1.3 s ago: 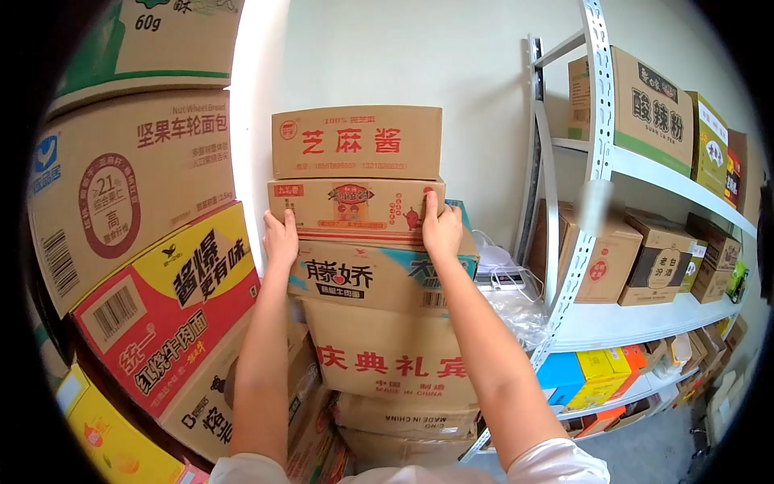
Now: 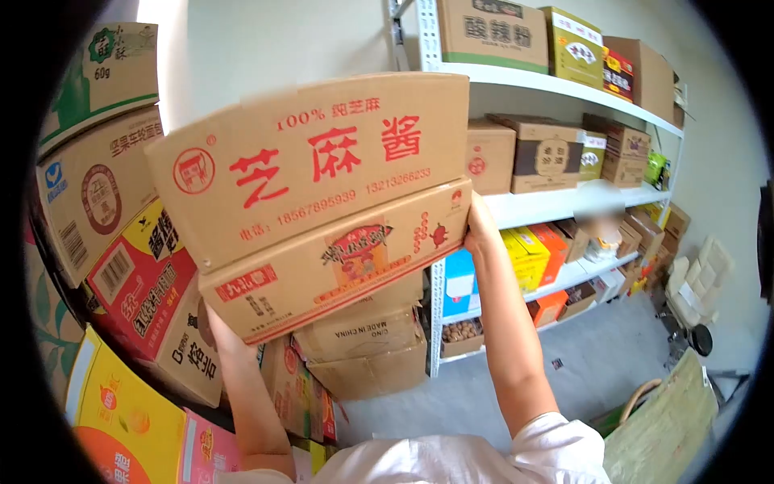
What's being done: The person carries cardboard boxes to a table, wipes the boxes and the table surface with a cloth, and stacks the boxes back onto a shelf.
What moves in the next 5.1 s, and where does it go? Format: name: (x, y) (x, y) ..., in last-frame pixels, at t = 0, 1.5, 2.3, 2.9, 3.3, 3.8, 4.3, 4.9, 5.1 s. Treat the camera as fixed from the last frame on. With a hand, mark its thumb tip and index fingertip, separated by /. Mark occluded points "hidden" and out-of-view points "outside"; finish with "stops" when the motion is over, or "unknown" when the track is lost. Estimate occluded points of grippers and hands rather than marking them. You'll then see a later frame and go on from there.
sesame paste cardboard box with large red characters: (317, 163) (653, 470) stops
cardboard box with cartoon print and red stripe: (345, 264) outside outside hidden hidden hidden hidden hidden hidden
blue cloth: hidden hidden hidden (686, 465) (674, 414) hidden (680, 430) (672, 470) hidden
left hand: (201, 284)/(223, 259) (604, 443)/(600, 446) (624, 440)/(623, 434) (639, 465)/(656, 449) (638, 466)/(653, 451) (637, 466)/(654, 450) (637, 467)/(657, 441) (637, 465)/(659, 433) (636, 464)/(657, 432)
right hand: (456, 181)/(440, 183) outside unknown

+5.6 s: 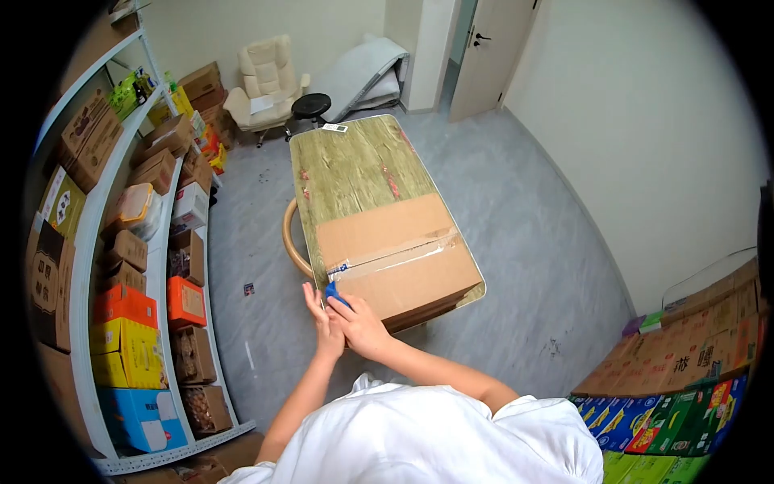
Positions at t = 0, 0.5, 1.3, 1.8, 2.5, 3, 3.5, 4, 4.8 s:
blue cloth: (335, 294) (422, 276) (469, 265) (430, 204) (454, 262) (471, 265) (473, 284) (457, 291) (362, 335)
left hand: (334, 317)/(308, 287) (377, 295)/(340, 259) (462, 254)/(447, 235) (463, 256)/(448, 235) unknown
right hand: (342, 324)/(332, 306) (429, 298)/(423, 279) (475, 270)/(465, 257) (434, 207)/(428, 198) (460, 273)/(455, 257) (477, 277)/(472, 261) (468, 297)/(478, 279) (454, 292)/(460, 286) (368, 332)/(368, 330)

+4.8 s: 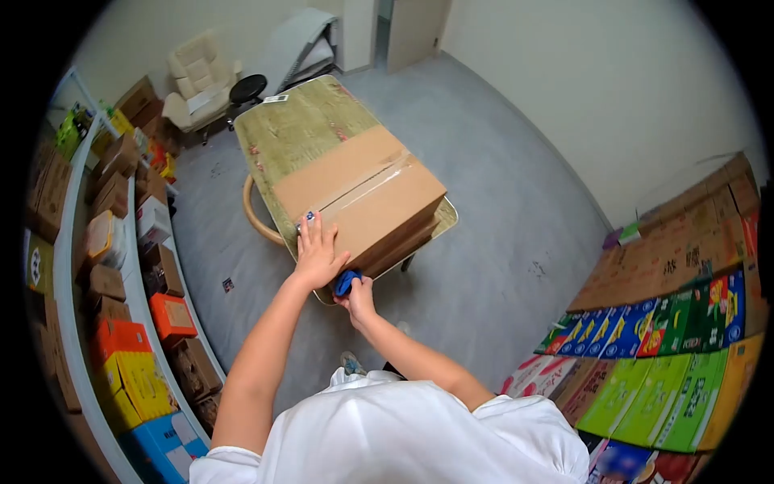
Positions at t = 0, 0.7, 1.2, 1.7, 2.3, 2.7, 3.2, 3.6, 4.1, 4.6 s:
blue cloth: (346, 283) (435, 216) (331, 292) (289, 289) (304, 253) (318, 274) (283, 213) (269, 184) (274, 184) (288, 166)
right hand: (351, 278)/(350, 277) (434, 218)/(437, 211) (334, 293)/(333, 287) (298, 295)/(294, 287) (309, 227)/(309, 201) unknown

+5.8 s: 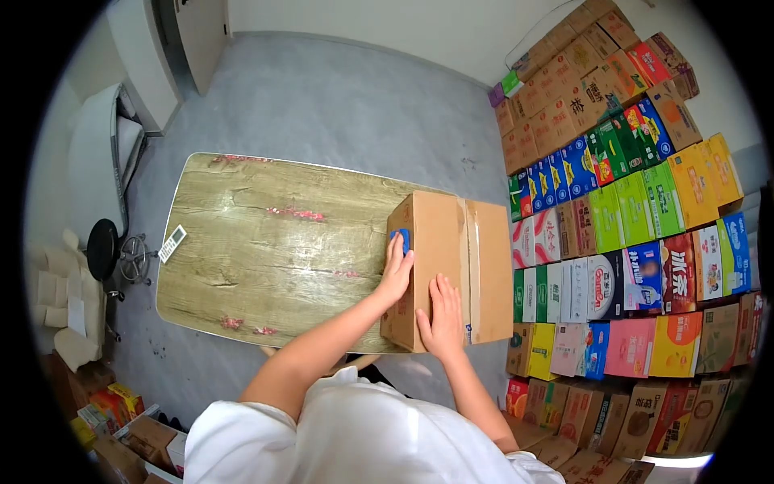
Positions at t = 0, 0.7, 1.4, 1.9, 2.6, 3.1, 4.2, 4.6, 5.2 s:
blue cloth: (400, 240) (405, 193) (392, 298) (393, 307) (312, 326) (290, 314) (179, 302) (153, 295) (309, 300)
left hand: (411, 253)/(398, 234) (412, 201)/(401, 190) (402, 308)/(390, 293) (397, 319)/(389, 305) (297, 322)/(312, 316) (166, 329)/(183, 324) (131, 271)/(148, 279) (122, 269)/(134, 280) (162, 264)/(159, 245)
right hand: (420, 310)/(436, 281) (421, 310)/(436, 281) (421, 310)/(437, 283) (425, 313)/(436, 287) (312, 345)/(315, 323) (287, 330)/(299, 312) (182, 319)/(176, 298) (156, 313)/(149, 298) (301, 311)/(309, 296)

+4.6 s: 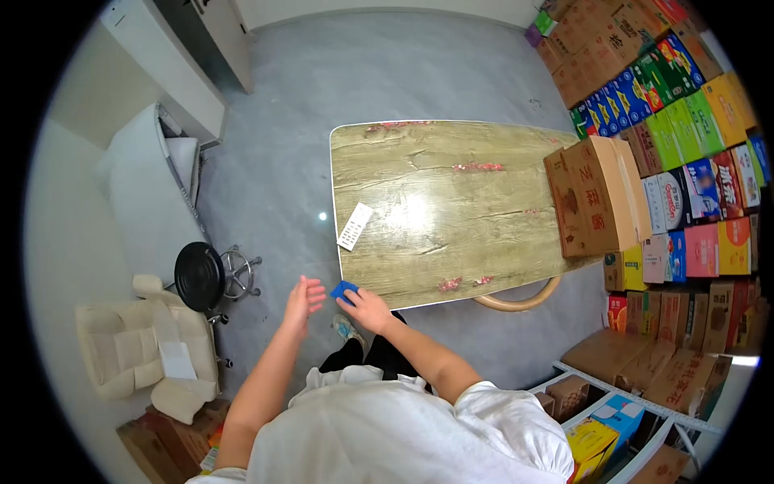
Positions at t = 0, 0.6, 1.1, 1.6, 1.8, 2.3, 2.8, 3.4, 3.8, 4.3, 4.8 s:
blue cloth: (345, 292) (514, 240) (488, 226) (347, 246) (369, 215) (519, 207) (351, 194) (456, 154) (479, 151) (330, 162) (427, 115)
white remote control: (354, 226) (355, 226) (355, 224) (325, 252) (330, 254) (345, 258) (336, 267) (343, 249) (357, 225) stops
left hand: (302, 276)/(318, 283) (350, 252)/(338, 233) (355, 247)/(344, 227) (339, 271)/(324, 262) (341, 273)/(326, 264) (355, 274)/(339, 266) (347, 285)/(331, 279) (352, 267)/(337, 259) (362, 244)/(347, 231) (361, 242)/(345, 223) (365, 240)/(340, 214)
right hand: (355, 309)/(341, 296) (508, 252)/(514, 237) (486, 231)/(491, 226) (351, 266)/(341, 252) (377, 235)/(368, 220) (513, 215)/(522, 207) (361, 209)/(353, 194) (461, 169)/(457, 152) (474, 165)/(482, 151) (338, 176)/(325, 169) (436, 128)/(429, 115)

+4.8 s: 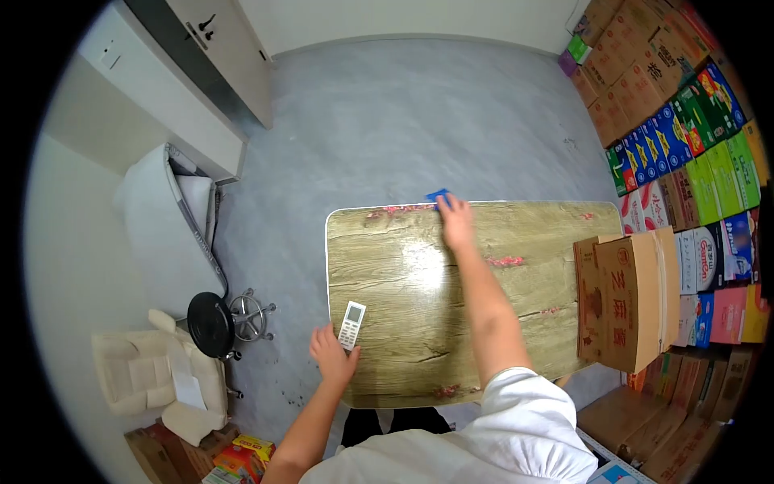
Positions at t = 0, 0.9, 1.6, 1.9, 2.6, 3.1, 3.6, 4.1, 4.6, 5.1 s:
blue cloth: (439, 197) (428, 267) (508, 343) (469, 387) (573, 356) (534, 339) (459, 356) (559, 301) (469, 323) (544, 258)
left hand: (357, 350)/(331, 324) (376, 368)/(351, 343) (415, 437)/(394, 428) (442, 458)/(425, 453) (528, 415)/(520, 403) (506, 404)/(490, 392) (446, 393)/(433, 375) (473, 383)/(462, 362) (478, 379)/(461, 359) (485, 372)/(466, 352)
right hand: (449, 214)/(441, 197) (430, 293)/(423, 279) (500, 364)/(499, 349) (471, 404)/(464, 394) (568, 373)/(571, 359) (530, 361)/(528, 345) (469, 375)/(457, 365) (547, 315)/(559, 300) (480, 342)/(469, 333) (536, 272)/(539, 264)

